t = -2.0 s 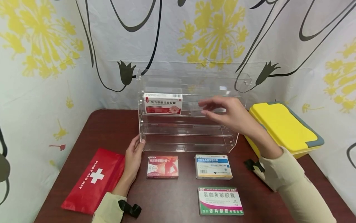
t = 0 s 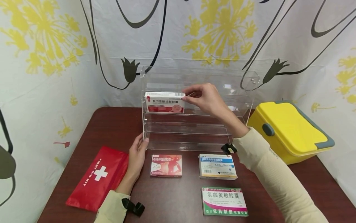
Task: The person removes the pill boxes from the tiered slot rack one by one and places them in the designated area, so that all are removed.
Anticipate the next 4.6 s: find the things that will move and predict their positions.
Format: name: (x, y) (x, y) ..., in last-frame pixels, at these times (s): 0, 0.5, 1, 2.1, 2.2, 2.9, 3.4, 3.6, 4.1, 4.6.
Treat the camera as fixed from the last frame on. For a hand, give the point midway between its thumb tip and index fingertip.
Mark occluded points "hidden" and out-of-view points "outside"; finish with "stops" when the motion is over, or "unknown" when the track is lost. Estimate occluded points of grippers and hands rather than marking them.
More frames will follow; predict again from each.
white and red medicine box: (165, 102) (167, 100) (166, 92) (167, 102) (167, 106) (166, 161) (167, 189) (166, 194) (167, 198) (167, 197)
right hand: (186, 96) (189, 94) (189, 86) (195, 98) (194, 102) (190, 155) (191, 180) (190, 184) stops

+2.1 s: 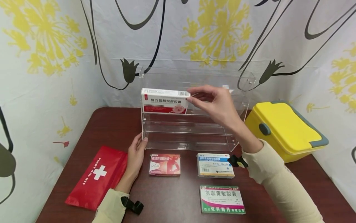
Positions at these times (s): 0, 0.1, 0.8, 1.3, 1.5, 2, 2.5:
white and red medicine box: (165, 101) (165, 105) (164, 160) (165, 187) (165, 192) (165, 196) (166, 196)
right hand: (192, 97) (192, 101) (188, 153) (188, 177) (188, 182) stops

